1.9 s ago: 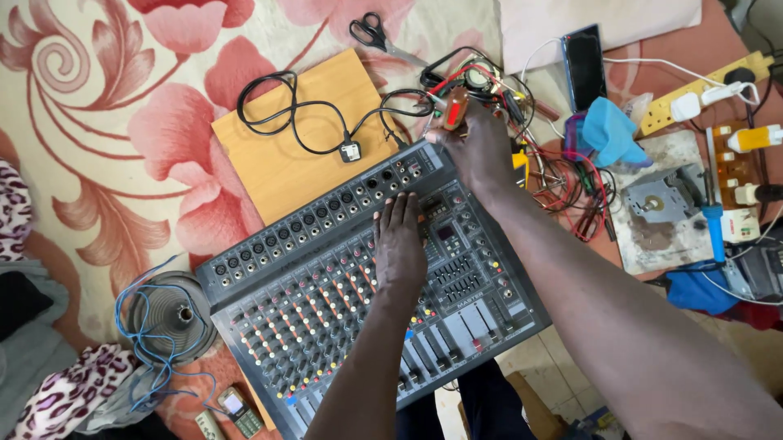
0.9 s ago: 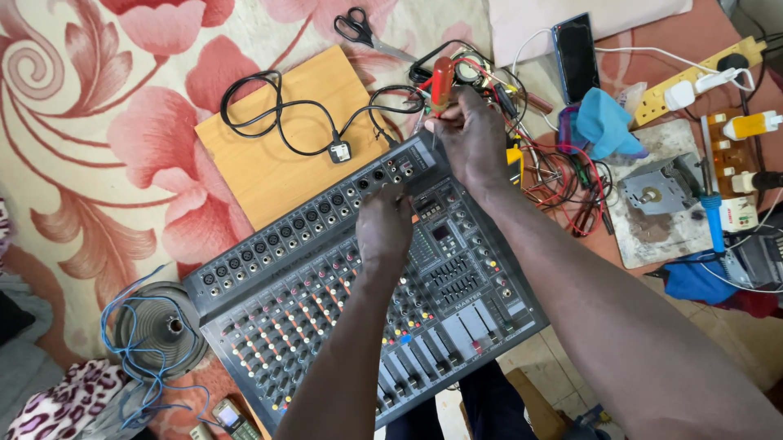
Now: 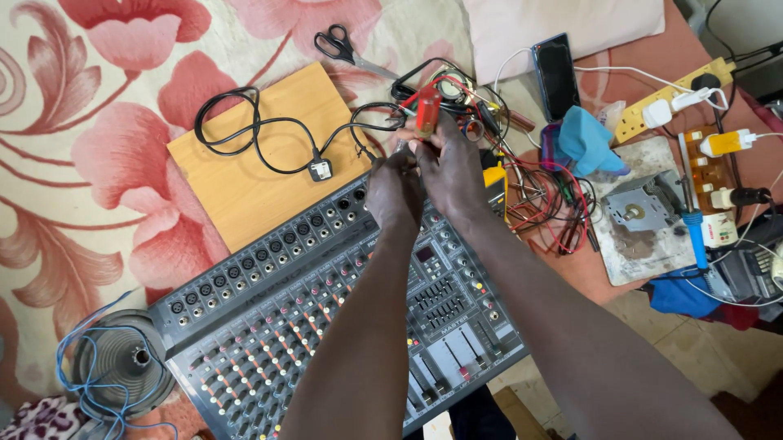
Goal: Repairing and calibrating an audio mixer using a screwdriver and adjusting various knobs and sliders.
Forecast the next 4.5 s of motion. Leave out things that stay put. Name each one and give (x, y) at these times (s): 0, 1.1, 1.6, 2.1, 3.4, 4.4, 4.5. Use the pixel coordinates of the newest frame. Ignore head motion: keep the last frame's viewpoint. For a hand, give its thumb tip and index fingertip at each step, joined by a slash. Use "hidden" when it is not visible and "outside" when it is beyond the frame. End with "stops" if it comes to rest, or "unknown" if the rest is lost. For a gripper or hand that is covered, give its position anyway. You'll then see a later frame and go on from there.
red-handled screwdriver: (426, 119) (420, 112) (415, 109) (416, 109) (403, 139) (353, 171) (330, 182)
left hand: (412, 172)/(417, 166) (417, 171)/(415, 166) (420, 167)/(413, 155) (416, 172)/(411, 151) (379, 192)/(376, 187) (303, 321)/(290, 298) (295, 327)/(276, 306)
right hand: (410, 137)/(412, 118) (402, 137)/(410, 129) (417, 145)/(411, 128) (408, 146)/(409, 123) (392, 151)/(405, 163) (336, 178)/(351, 160) (313, 189)/(330, 164)

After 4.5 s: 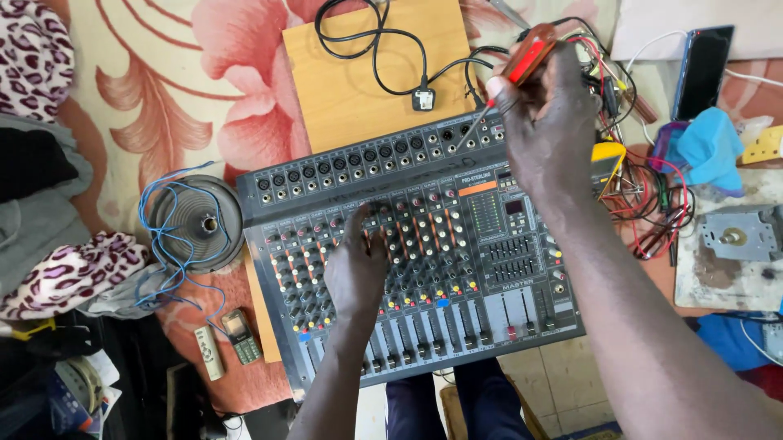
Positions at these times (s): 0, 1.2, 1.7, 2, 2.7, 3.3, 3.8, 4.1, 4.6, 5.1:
red-handled screwdriver: (514, 73) (333, 134) (199, 153) (180, 159) (180, 154) (167, 162) (171, 162) (181, 193) (174, 187) hidden
left hand: (378, 232)/(364, 207) (359, 248)/(347, 214) (258, 216)/(248, 199) (262, 213)/(244, 192) (262, 212)/(244, 193) (264, 211)/(245, 191) (263, 212)/(244, 192) (263, 213)/(246, 193) (244, 195)/(251, 197) (253, 204)/(260, 207)
right hand: (494, 76)/(522, 54) (329, 141)/(332, 82) (211, 170)/(161, 120) (190, 180)/(139, 133) (191, 172)/(153, 140) (167, 187)/(149, 147) (148, 177)/(159, 138) (193, 190)/(166, 188) (178, 169)/(172, 162) (183, 163)/(162, 161)

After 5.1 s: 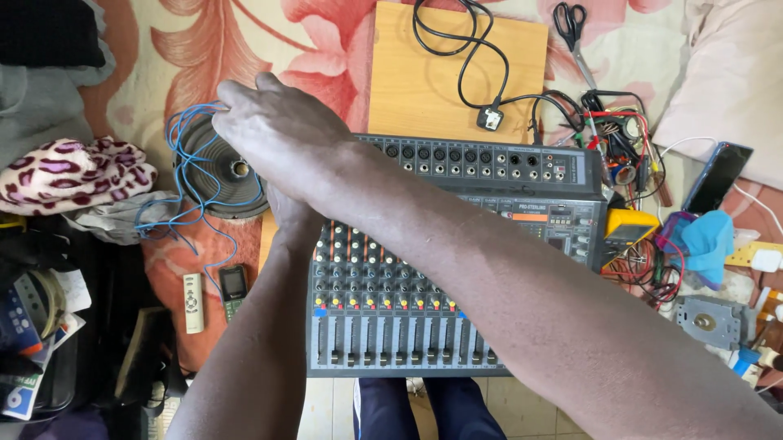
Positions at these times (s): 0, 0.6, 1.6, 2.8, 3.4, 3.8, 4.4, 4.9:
red-handled screwdriver: hidden hidden hidden (254, 98) (256, 105) (271, 112) (265, 110) (277, 110)
left hand: (314, 170)/(315, 174) (305, 181)/(308, 187) (302, 171)/(306, 175) (309, 157)/(305, 145) (308, 168)/(294, 140) (313, 168)/(297, 149) (317, 164)/(300, 149) (322, 165)/(298, 141)
right hand: (297, 110)/(275, 99) (285, 109)/(255, 101) (217, 74)/(215, 107) (230, 116)/(239, 83) (223, 116)/(220, 71) (255, 115)/(223, 72) (235, 120)/(216, 67) (254, 113)/(226, 64)

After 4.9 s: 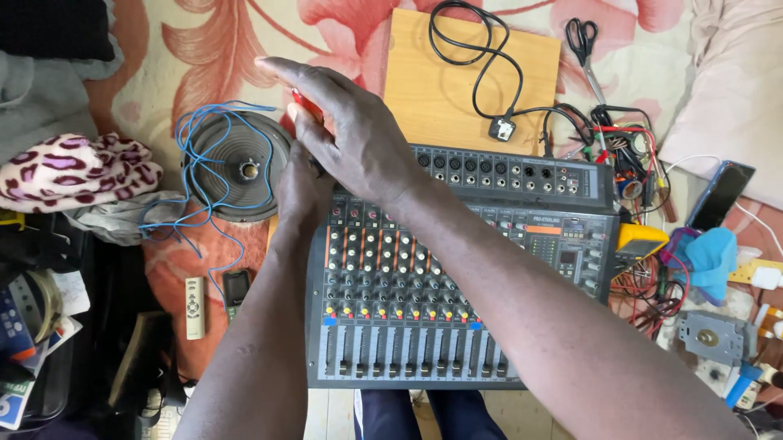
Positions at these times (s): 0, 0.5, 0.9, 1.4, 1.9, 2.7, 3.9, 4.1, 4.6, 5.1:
red-handled screwdriver: (308, 109) (302, 97) (299, 104) (310, 107) (290, 107) (292, 105) (317, 112) (299, 140) (302, 136) (296, 123)
left hand: (337, 167)/(313, 142) (339, 171)/(319, 156) stops
right hand: (284, 111)/(262, 59) (282, 93)/(267, 43) (279, 94)/(261, 46) (274, 99)/(262, 51) (266, 106)/(260, 61) (276, 107)/(258, 58) (286, 93)/(304, 82) (283, 92)/(277, 83) (289, 87)/(269, 89) (250, 77)/(238, 101)

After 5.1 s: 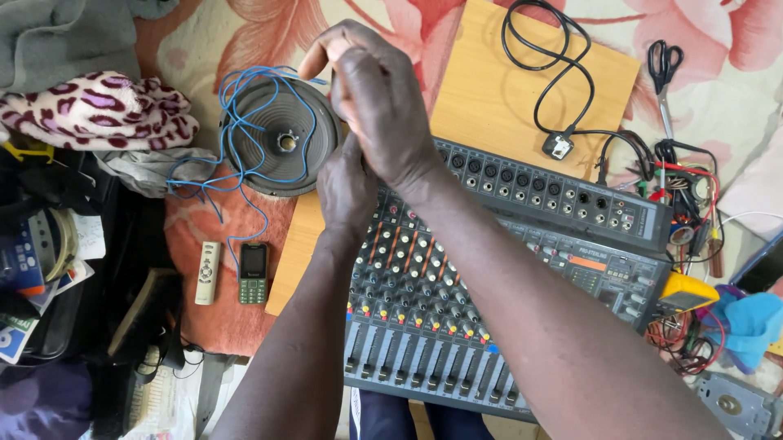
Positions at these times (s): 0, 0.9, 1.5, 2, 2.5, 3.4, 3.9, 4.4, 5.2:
red-handled screwdriver: (371, 109) (363, 81) (367, 88) (366, 85) (391, 98) (387, 79) (376, 81) hidden hidden
right hand: (336, 48)/(312, 73) (334, 100)/(326, 33) (345, 91)/(335, 29) (336, 88)/(334, 32) (336, 85)/(338, 36) (361, 75)/(341, 22) (355, 81)/(341, 29) (343, 29)/(307, 50) (338, 19)/(324, 83)

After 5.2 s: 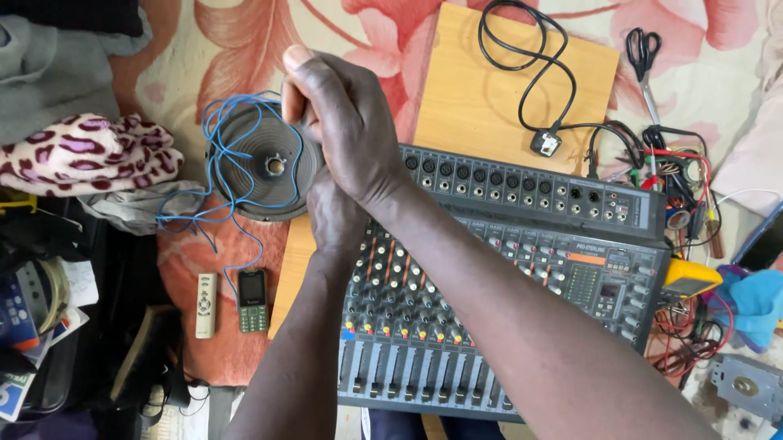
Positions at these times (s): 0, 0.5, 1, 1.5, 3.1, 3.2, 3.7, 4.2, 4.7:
red-handled screwdriver: hidden hidden (336, 118) hidden hidden hidden (343, 103) (354, 86) (483, 78)
left hand: (351, 169)/(353, 161) (351, 163)/(350, 157) (351, 164)/(350, 152) (350, 167)/(350, 158) (321, 182)/(318, 177) (327, 185)/(324, 181) (361, 160)/(356, 155) (356, 161)/(349, 157) (315, 150)/(319, 161)
right hand: (297, 52)/(292, 115) (312, 41)/(292, 72) (300, 42)/(284, 82) (295, 111)/(304, 50) (357, 125)/(343, 78) (344, 123)/(307, 70) (319, 117)/(320, 54) (345, 115)/(352, 77) (464, 117)/(474, 85)

